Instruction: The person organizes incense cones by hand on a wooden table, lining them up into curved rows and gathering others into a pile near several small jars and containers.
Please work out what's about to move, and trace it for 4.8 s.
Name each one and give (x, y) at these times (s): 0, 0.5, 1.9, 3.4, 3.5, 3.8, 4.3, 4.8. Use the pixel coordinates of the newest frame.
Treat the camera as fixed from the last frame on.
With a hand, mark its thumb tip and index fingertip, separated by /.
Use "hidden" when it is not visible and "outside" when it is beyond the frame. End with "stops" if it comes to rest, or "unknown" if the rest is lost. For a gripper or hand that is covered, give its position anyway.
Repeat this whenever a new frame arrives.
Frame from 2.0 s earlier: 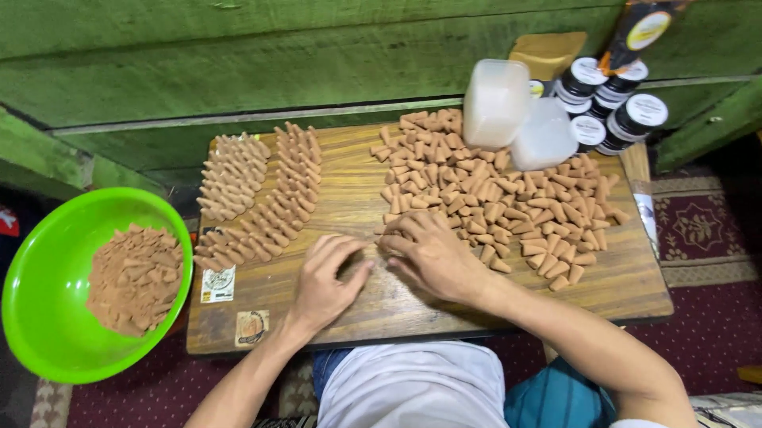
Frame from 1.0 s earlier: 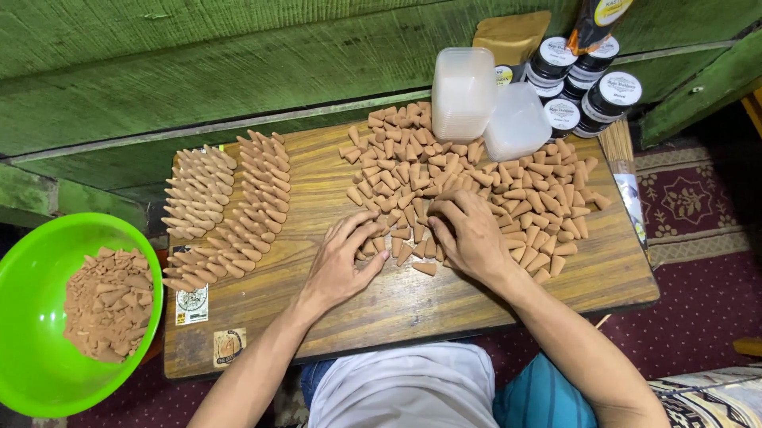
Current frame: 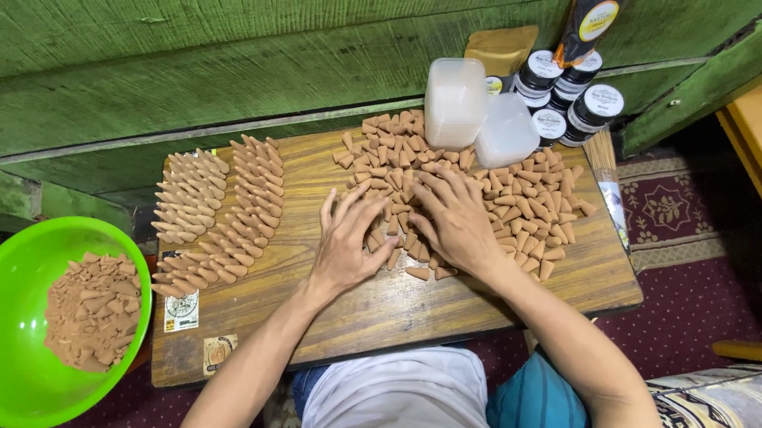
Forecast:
brown incense cone: hidden hidden (342, 246) (219, 311) (216, 310) (211, 299) (211, 293) (212, 292)
left hand: (400, 239)/(391, 203) (404, 220)/(396, 184) (341, 252)/(336, 235) (216, 319)/(205, 310) (216, 317)/(205, 307) (213, 312)/(201, 304) (214, 305)/(205, 304) (214, 304)/(208, 302)
right hand: (408, 216)/(410, 187) (406, 209)/(411, 180) (344, 248)/(336, 237) (235, 321)/(229, 313) (238, 322)/(225, 313) (235, 320)/(218, 308) stops

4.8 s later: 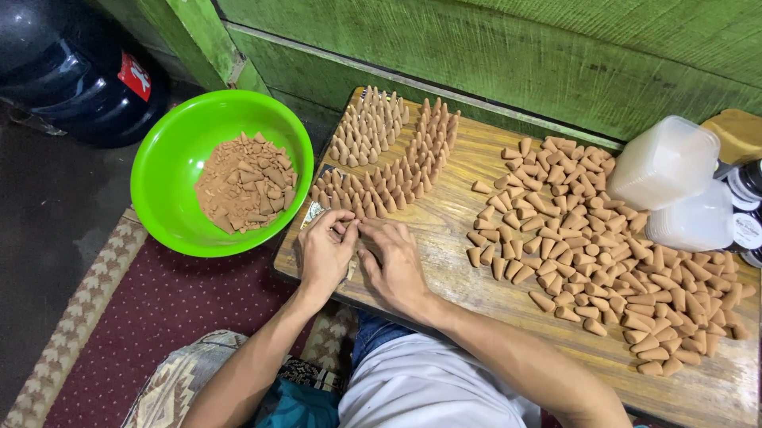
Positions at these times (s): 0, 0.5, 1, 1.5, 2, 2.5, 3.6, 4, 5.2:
left hand: (358, 226)/(355, 222) (357, 227)/(355, 223) (357, 226)/(357, 222) (390, 228)/(394, 227) (549, 258)/(554, 255) (643, 313)/(647, 266) (644, 293)/(630, 238) (634, 291)/(622, 236) (625, 248)/(629, 234)
right hand: (364, 253)/(358, 230) (364, 256)/(358, 228) (363, 256)/(359, 230) (397, 253)/(395, 236) (558, 260)/(559, 253) (647, 277)/(667, 268) (629, 263)/(643, 242) (624, 248)/(624, 238) (612, 254)/(626, 247)

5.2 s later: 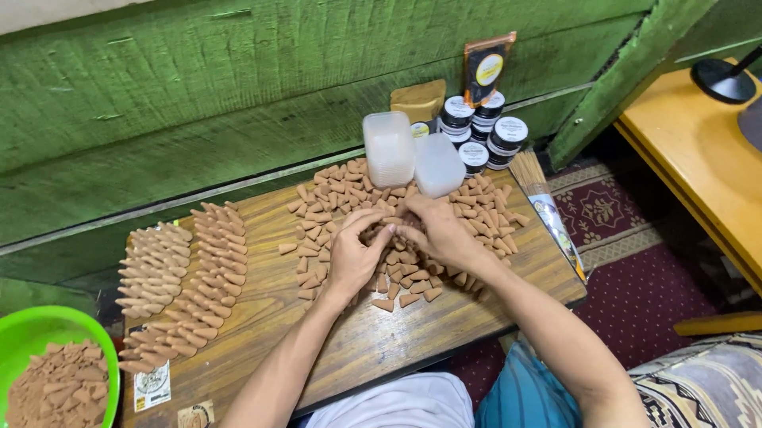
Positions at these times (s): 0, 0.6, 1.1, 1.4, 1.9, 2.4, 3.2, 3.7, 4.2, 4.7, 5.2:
brown incense cone: (392, 222) (305, 280) (225, 347) (205, 374) (200, 380) (185, 377) (179, 363) stops
left hand: (392, 228)/(390, 216) (298, 287)/(288, 274) (207, 367)/(204, 350) (182, 396)/(177, 384) (182, 399)/(166, 396) (174, 395)/(161, 386) (168, 383)/(155, 374) (166, 380)/(157, 375) (167, 379)/(156, 375) (167, 378)/(159, 376) (205, 371)/(201, 372)
right hand: (395, 234)/(400, 223) (299, 295)/(287, 280) (213, 365)/(208, 351) (192, 390)/(184, 382) (201, 402)/(197, 389) (193, 398)/(173, 393) (197, 399)/(173, 384) (195, 403)/(171, 385) (197, 408)/(171, 386) (192, 413)/(167, 387) (229, 398)/(211, 384)

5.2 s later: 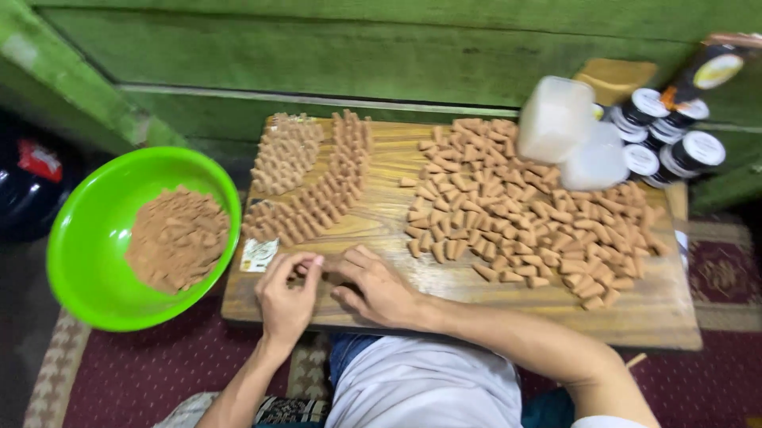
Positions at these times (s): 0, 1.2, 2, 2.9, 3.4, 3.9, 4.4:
brown incense cone: hidden hidden hidden (647, 224) (660, 261) (643, 263) (633, 254)
left hand: (320, 259)/(317, 257) (632, 296)/(624, 236) (604, 264)/(588, 233) (604, 262)/(595, 230) (622, 266)/(629, 255) (617, 268)/(628, 259) (611, 266)/(624, 254)
right hand: (334, 290)/(323, 271) (639, 251)/(658, 233) (639, 222)/(652, 207) (652, 225)/(663, 216) (650, 267)/(670, 250) (645, 265)/(661, 254) (634, 257)/(652, 246)

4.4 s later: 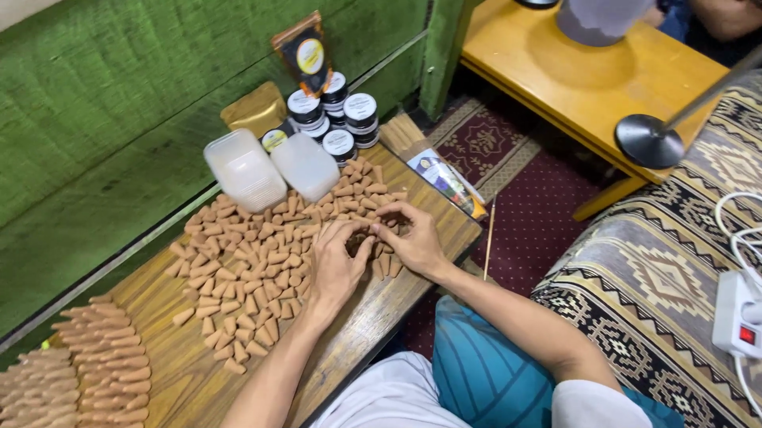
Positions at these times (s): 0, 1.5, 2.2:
brown incense cone: (373, 222) (371, 266) (309, 305)
left hand: (372, 240)/(370, 225) (371, 281)/(368, 267) (312, 315)/(304, 301)
right hand: (373, 225)/(374, 209) (383, 277)/(371, 273) (317, 307)/(311, 298)

